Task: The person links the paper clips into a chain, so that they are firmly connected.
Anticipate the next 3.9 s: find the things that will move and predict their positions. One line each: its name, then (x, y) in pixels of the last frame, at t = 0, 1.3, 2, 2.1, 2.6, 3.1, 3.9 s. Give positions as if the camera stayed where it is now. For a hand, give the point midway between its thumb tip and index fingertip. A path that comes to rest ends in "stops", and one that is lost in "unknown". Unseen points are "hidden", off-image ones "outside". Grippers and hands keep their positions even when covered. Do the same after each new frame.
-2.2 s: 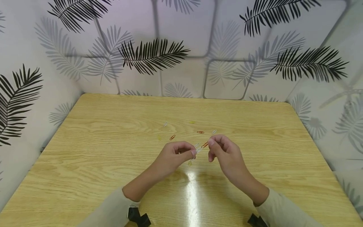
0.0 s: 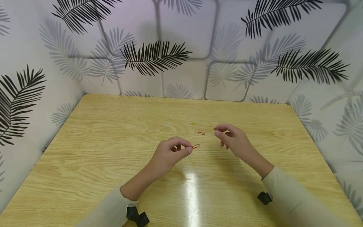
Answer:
white paper clip: (215, 133) (216, 134) (208, 139) (206, 141) (202, 143) (201, 143) (200, 145)
right hand: (213, 130) (215, 132) (207, 135) (206, 137) (203, 141) stops

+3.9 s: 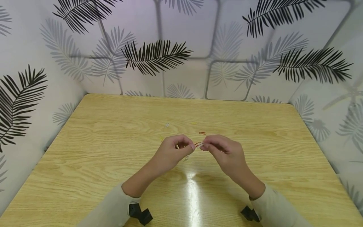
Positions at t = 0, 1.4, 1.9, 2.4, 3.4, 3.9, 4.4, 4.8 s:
paper clip chain: (191, 151) (199, 151) (198, 148) (188, 146) stops
orange paper clip: (197, 144) (199, 147) hidden hidden (187, 145) stops
white paper clip: (201, 145) (202, 143) (200, 143) (194, 138) (193, 136) stops
left hand: (195, 145) (195, 143) (198, 142) (192, 139) (190, 138) stops
right hand: (203, 144) (205, 140) (201, 140) (203, 133) (203, 131) (202, 133) (204, 131) (203, 127)

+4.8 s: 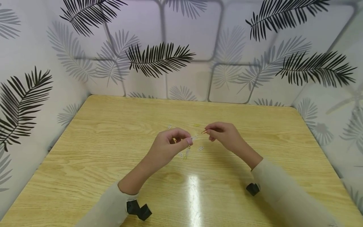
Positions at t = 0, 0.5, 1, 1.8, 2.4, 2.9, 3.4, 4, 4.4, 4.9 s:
orange paper clip: (204, 132) (202, 136) (201, 140) (202, 140) (201, 141) (201, 141) (201, 143) (208, 141) (205, 143) (205, 143)
right hand: (205, 129) (205, 133) (203, 136) (205, 137) (202, 138) (203, 139) (204, 139) (205, 136) (204, 138) (202, 139)

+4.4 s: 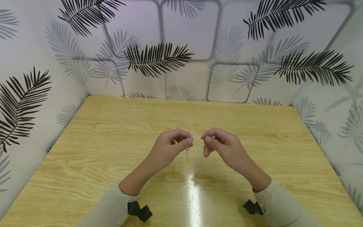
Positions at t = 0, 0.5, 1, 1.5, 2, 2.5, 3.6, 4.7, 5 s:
orange paper clip: (204, 142) (204, 142) (203, 142) (201, 142) (201, 141) (198, 141) (198, 139) (197, 141) (197, 142)

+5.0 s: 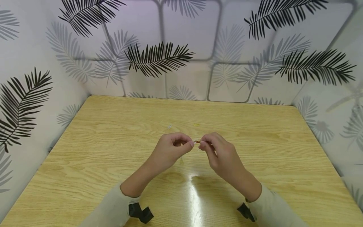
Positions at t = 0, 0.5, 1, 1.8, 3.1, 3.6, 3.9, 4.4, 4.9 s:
paper clip chain: (187, 151) (192, 146) (197, 148) (196, 153) (189, 149) stops
orange paper clip: hidden hidden (197, 148) (197, 154) (189, 149) stops

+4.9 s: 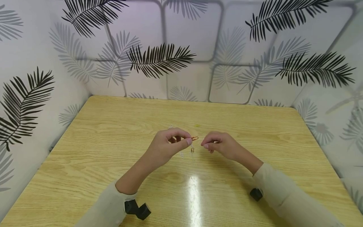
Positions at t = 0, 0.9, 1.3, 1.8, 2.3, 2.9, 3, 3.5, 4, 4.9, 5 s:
orange paper clip: (192, 150) (193, 151) (194, 152) (185, 151) (190, 151) (189, 151) (189, 152) (188, 153) stops
orange paper clip: (195, 138) (196, 140) (196, 139) (195, 138) (202, 136) (202, 138) stops
white paper clip: (204, 146) (203, 145) (202, 147) (203, 142) (207, 138) stops
left hand: (192, 139) (193, 140) (193, 140) (193, 139) (198, 137) (199, 138) stops

